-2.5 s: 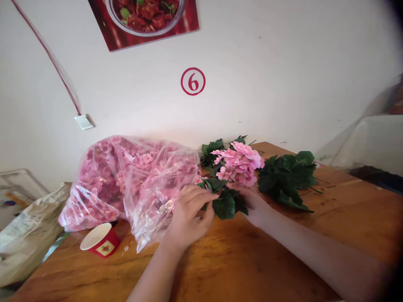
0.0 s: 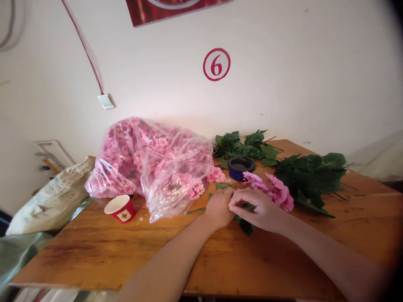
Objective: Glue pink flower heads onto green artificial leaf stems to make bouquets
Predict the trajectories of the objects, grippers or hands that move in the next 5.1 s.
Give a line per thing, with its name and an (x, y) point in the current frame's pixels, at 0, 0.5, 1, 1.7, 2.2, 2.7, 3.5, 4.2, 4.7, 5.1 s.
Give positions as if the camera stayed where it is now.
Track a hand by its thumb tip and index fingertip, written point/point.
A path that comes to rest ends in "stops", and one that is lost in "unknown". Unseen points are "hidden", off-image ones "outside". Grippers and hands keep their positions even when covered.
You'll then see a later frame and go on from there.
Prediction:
pink flower bouquet with green leaves: (258, 200) (256, 201) (253, 203) (252, 211) (252, 204) (250, 211) (255, 204) stops
pink flower head: (216, 175) (216, 175) (216, 175) (213, 177) hidden hidden (216, 182) (225, 186) (218, 191) (221, 189)
left hand: (238, 206)/(238, 201) (232, 197)/(234, 197) (234, 198)/(233, 199) (243, 213)/(235, 202) (242, 213)/(235, 200) (235, 200)/(230, 195) (226, 191)/(232, 193) (227, 199)/(228, 204) (229, 195)/(235, 189) (225, 197)/(228, 200)
right hand: (234, 209)/(232, 211) (237, 212)/(234, 213) (235, 195)/(236, 198) (213, 175)/(213, 179) (208, 176)/(209, 179) unknown

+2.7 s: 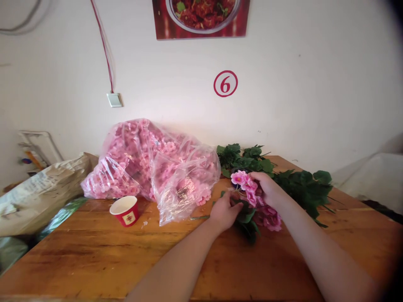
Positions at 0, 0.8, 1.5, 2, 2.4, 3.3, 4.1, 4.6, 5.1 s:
pink flower bouquet with green leaves: (257, 216) (263, 210) (263, 210) (264, 209) (263, 212) (258, 211) stops
pink flower head: hidden (224, 187) (233, 192) (226, 196) (229, 194) (242, 164) (247, 169) (252, 181) (254, 188)
left hand: (243, 205)/(237, 201) (236, 196)/(241, 199) (235, 204)/(237, 209) (240, 200)/(245, 195) (235, 202)/(237, 205) (242, 206)/(239, 210) (241, 212)/(239, 210) (239, 208)/(238, 207) (236, 205)/(235, 204)

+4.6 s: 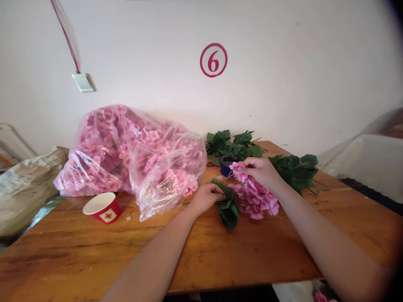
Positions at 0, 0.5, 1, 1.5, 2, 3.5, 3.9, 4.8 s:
pink flower bouquet with green leaves: (244, 202) (244, 202) (245, 203) (244, 205) (242, 205) (192, 152) outside hidden
pink flower head: (238, 170) (241, 176) (242, 176) (242, 181) (237, 182) hidden hidden hidden
left hand: (225, 199)/(224, 198) (222, 196)/(221, 195) (222, 196)/(221, 195) (227, 195)/(224, 196) (226, 194)/(223, 196) (191, 166)/(193, 159) (200, 161)/(207, 165) (205, 167)/(208, 169)
right hand: (238, 167)/(240, 169) (240, 174)/(241, 174) (241, 174)/(241, 174) (238, 188)/(237, 183) (235, 186)/(234, 188) (216, 210)/(216, 216) (301, 161)/(287, 163) unknown

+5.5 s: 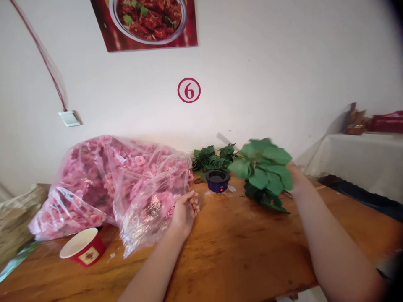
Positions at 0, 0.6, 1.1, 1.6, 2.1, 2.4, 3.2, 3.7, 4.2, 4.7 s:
green artificial leaf stem: (262, 165) (228, 205) (203, 226) (218, 242) stops
pink flower head: hidden hidden hidden (189, 166) (210, 208) (208, 187) (186, 176) (228, 200) (221, 198) (207, 201)
pink flower head: hidden hidden hidden (184, 184) hidden hidden (195, 196) stops
right hand: (268, 162)/(262, 164) (231, 195)/(227, 197) (212, 215)/(207, 213) (214, 197)/(209, 193) (214, 194)/(206, 192) (216, 188)/(214, 190) (210, 206)/(211, 194) unknown

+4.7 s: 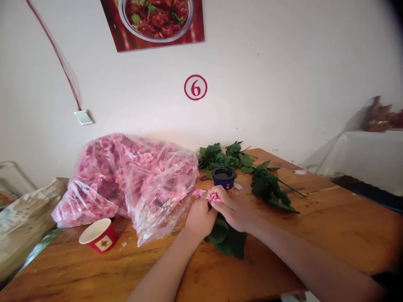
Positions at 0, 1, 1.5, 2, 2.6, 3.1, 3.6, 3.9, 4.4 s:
green artificial leaf stem: (227, 237) (227, 237) (227, 237) (222, 222) stops
pink flower head: (213, 197) (216, 170) (228, 163) (230, 169) (238, 181) (234, 187) (236, 186) (234, 187) (236, 195)
left hand: (215, 205)/(217, 202) (210, 196)/(210, 199) (225, 209)/(226, 203) (229, 227)/(229, 223) (224, 205)/(224, 210) stops
right hand: (213, 200)/(208, 199) (216, 168)/(216, 172) (225, 162)/(226, 165) (226, 166)/(228, 170) (241, 183)/(242, 182) (237, 190)/(239, 189) (238, 189)/(239, 187) (236, 190)/(240, 189) (231, 202)/(234, 197)

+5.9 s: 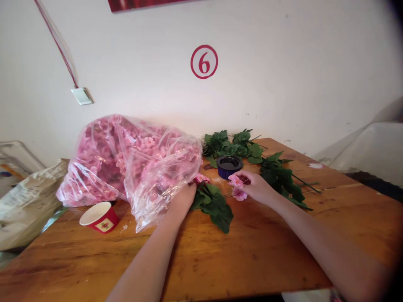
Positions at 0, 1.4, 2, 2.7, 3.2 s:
green artificial leaf stem: (213, 206) (217, 205) (218, 206) (219, 209) (216, 214)
pink flower head: (238, 187) (245, 195) (245, 194) (250, 199) (252, 207)
pink flower head: (200, 179) (200, 179) (200, 179) (200, 179) (202, 162)
left hand: (196, 183)/(196, 185) (197, 188)/(196, 188) (200, 186)/(199, 188) (204, 187)/(207, 184) (202, 174)/(203, 173)
right hand: (235, 186)/(232, 180) (242, 178)/(236, 172) (242, 178)/(235, 173) (244, 175)/(239, 171) (241, 184)/(235, 181)

